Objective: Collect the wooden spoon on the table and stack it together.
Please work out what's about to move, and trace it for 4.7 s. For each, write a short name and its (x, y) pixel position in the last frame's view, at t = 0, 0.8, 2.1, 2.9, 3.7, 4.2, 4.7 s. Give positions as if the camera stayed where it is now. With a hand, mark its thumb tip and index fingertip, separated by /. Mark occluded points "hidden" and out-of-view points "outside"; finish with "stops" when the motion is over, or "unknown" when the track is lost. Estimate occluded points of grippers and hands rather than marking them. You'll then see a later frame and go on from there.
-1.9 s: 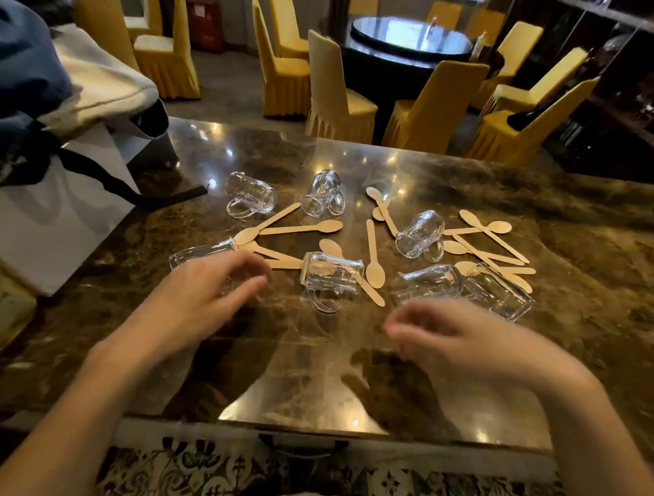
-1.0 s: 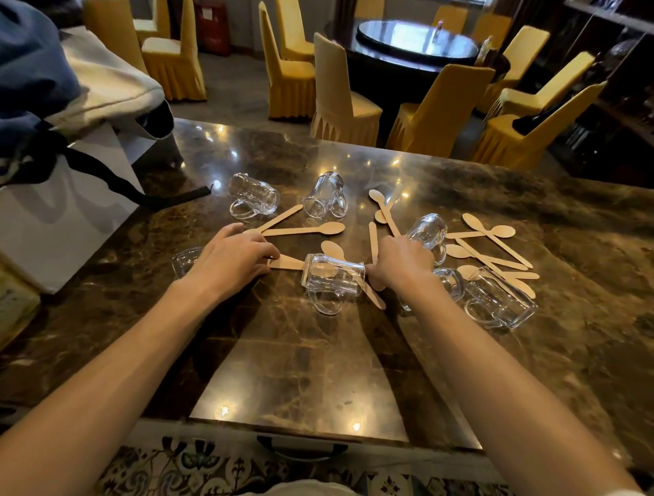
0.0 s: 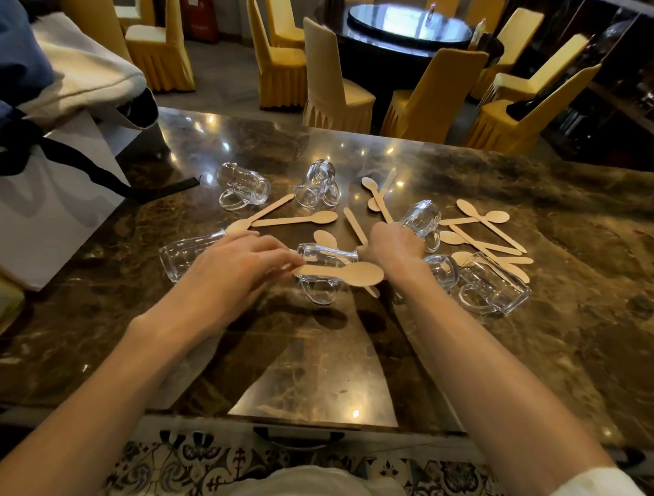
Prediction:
wooden spoon: (335, 272) (335, 330) (325, 340) stops
wooden spoon: (359, 231) (332, 222) (324, 334) stops
wooden spoon: (262, 213) (262, 213) (267, 212) (263, 195) (333, 293) (321, 327) (323, 323)
wooden spoon: (345, 261) (345, 261) (345, 261) (348, 261) (349, 261) (354, 243) (333, 267)
left hand: (287, 280)/(303, 264) (301, 323)/(311, 305) (251, 227)/(246, 219) (252, 208)/(250, 207) (299, 305)/(314, 282) (289, 328)/(306, 307) (286, 321)/(299, 300)
right hand: (364, 247)/(377, 251) (354, 253)/(357, 242) (348, 323)/(351, 312) (356, 272)/(368, 268) (355, 267)/(371, 275) (367, 255)/(372, 255) (371, 291)/(370, 283)

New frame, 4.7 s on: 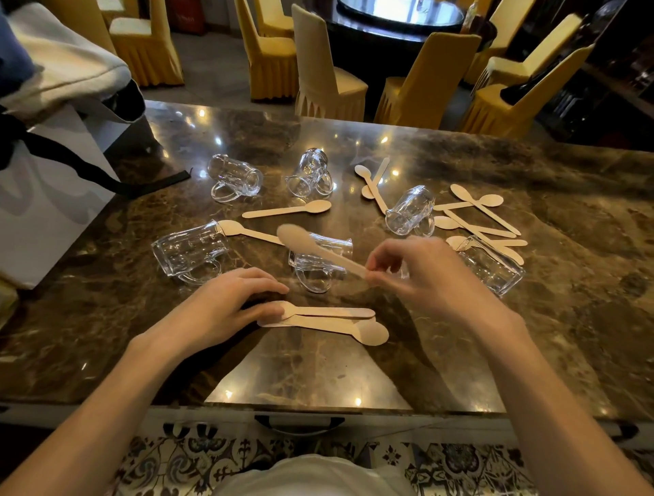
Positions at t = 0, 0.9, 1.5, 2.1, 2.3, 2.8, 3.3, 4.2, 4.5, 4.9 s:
wooden spoon: (327, 255) (330, 305) (330, 305) (330, 305) (330, 305) (330, 305) (330, 305) hidden hidden hidden
wooden spoon: (256, 234) (256, 234) (274, 239) (282, 240) (283, 236) (297, 205) (341, 251) (334, 315) (330, 316) (325, 317)
wooden spoon: (484, 238) (484, 238) (484, 238) (486, 231) (484, 232) (470, 194) (392, 206) (334, 285) (346, 309) (339, 305)
left hand: (282, 310)/(295, 289) (267, 238)/(277, 225) (269, 245)/(281, 232) (279, 242)/(286, 235) (282, 237)/(288, 229) (280, 218)/(301, 197) (304, 272)/(340, 242) (334, 337)/(348, 317) (337, 313)/(342, 300) (283, 208)/(282, 199)
right hand: (366, 276)/(364, 269) (371, 286)/(371, 280) (505, 211)/(508, 206) (475, 237)/(479, 232) (472, 238)/(476, 233) (467, 198)/(468, 193) (391, 218)/(389, 207) (345, 277)/(332, 275) (341, 297)/(331, 295) (366, 221)/(365, 218)

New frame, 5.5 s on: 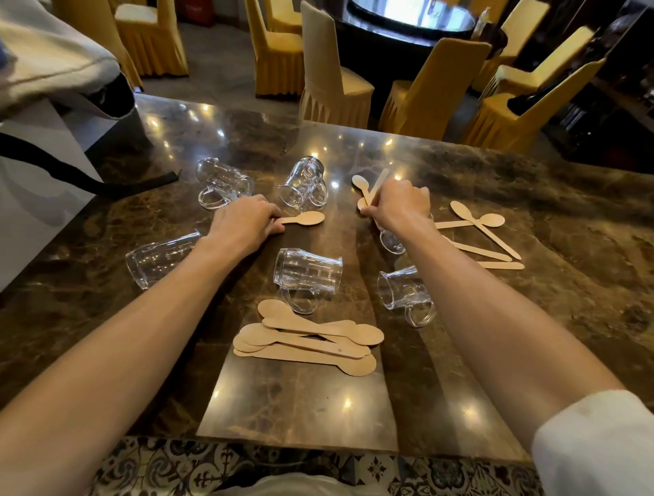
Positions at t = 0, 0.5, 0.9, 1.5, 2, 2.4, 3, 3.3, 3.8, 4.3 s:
wooden spoon: (286, 220) (287, 220) (293, 211) (321, 224) (319, 295) (322, 326) (323, 332) stops
wooden spoon: (367, 194) (358, 195) (354, 172) (346, 167) (325, 211) (310, 252) (305, 282) (319, 323) (303, 323) (303, 323)
left hand: (285, 221)/(282, 210) (282, 217)/(281, 212) (290, 209)/(290, 203) (305, 229)/(312, 215) (295, 304)/(312, 285) (302, 340)/(316, 323) (311, 349)/(318, 331) (319, 337)/(318, 323) (340, 259)/(338, 248) (379, 189)/(371, 185)
right hand: (363, 203)/(378, 201) (378, 204)/(384, 194) (372, 190)/(374, 188) (368, 197)/(370, 189) (352, 252)/(353, 236) (338, 286)/(337, 270) (337, 302)/(333, 292) (330, 323)/(324, 318) (361, 290)/(361, 277) (477, 231)/(478, 227)

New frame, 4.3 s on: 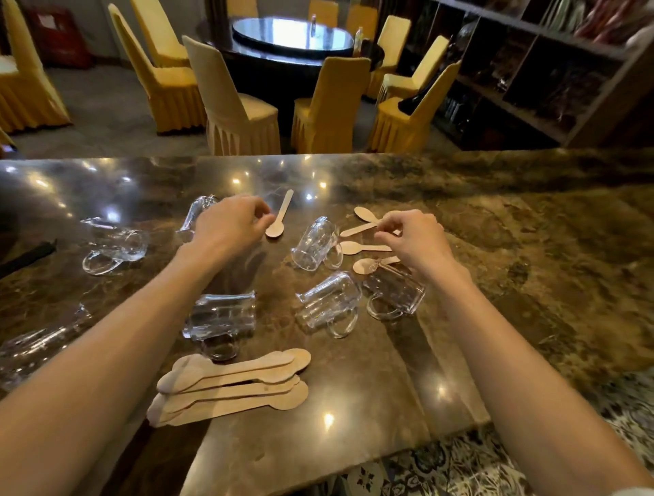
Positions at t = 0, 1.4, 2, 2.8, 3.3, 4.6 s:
wooden spoon: (281, 215) (290, 213) (296, 205) (239, 367) (230, 374) hidden
wooden spoon: (376, 222) (381, 223) (363, 198) (245, 305) (241, 335) (257, 349)
wooden spoon: (366, 227) (366, 227) (366, 227) (366, 227) (366, 227) (377, 220)
left hand: (277, 214)/(271, 210) (283, 215)/(278, 210) (286, 216)/(288, 206) (232, 372)/(245, 354) (223, 394)/(239, 373) (372, 220)/(361, 217)
right hand: (375, 232)/(376, 227) (385, 226)/(385, 224) (376, 210)/(375, 203) (264, 317)/(262, 303) (255, 339)/(253, 331) (382, 245)/(378, 239)

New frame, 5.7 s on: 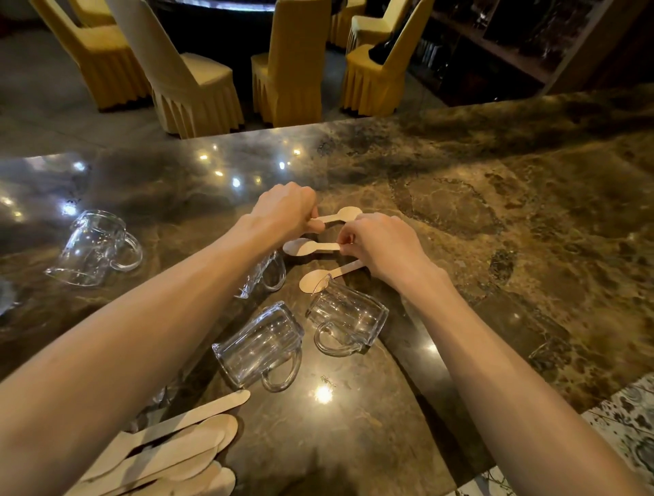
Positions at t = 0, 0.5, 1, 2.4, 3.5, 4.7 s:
wooden spoon: (329, 218) (329, 202) (280, 190) (103, 431) (140, 420) (140, 420)
wooden spoon: (325, 246) (330, 243) (257, 262) (94, 486) (127, 467) (127, 467)
wooden spoon: (336, 273) (336, 273) (336, 273) (336, 273) (339, 266) (93, 376)
left hand: (320, 222)/(311, 217) (308, 212)/(311, 206) (245, 213)/(253, 203) outside/(42, 474) outside outside
right hand: (341, 242)/(340, 239) (347, 240)/(344, 238) (273, 265)/(274, 257) (136, 473)/(142, 439) (341, 274)/(333, 265) (66, 429)/(53, 414)

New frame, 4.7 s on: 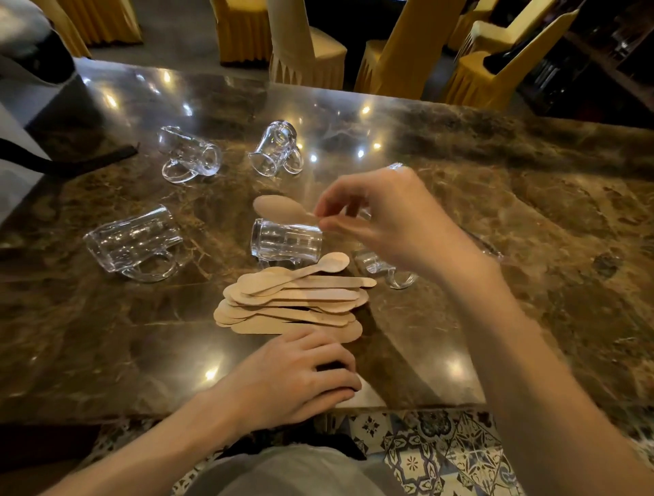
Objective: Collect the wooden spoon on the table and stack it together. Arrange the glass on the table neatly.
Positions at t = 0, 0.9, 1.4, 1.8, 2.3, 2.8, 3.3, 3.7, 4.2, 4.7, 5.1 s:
wooden spoon: (307, 216) (289, 273) stops
small glass mug with handle: (134, 239) (134, 239) (134, 239) (139, 240) (140, 237) (160, 218) (223, 192) (249, 179) (257, 176) stops
small glass mug with handle: (287, 241) (287, 241) (287, 241) (284, 255) (284, 252) (275, 203) (300, 175) stops
left hand: (354, 391)/(361, 387) (345, 398)/(352, 387) (73, 229)/(61, 212) (131, 274)/(105, 224) (132, 263)/(109, 218) (165, 234)/(143, 183) (249, 193)/(221, 159) (275, 181)/(247, 151) (280, 178)/(254, 148) (254, 126)/(234, 121) (173, 127)/(165, 140)
right hand: (320, 225)/(313, 215) (281, 287)/(278, 283) (234, 252)/(234, 222) (241, 266)/(251, 231) (255, 269)/(246, 231) (282, 225)/(262, 192) (298, 195)/(281, 154) (301, 193)/(281, 153) (298, 189)/(278, 148) (298, 162)/(287, 133) (286, 119)/(295, 127)

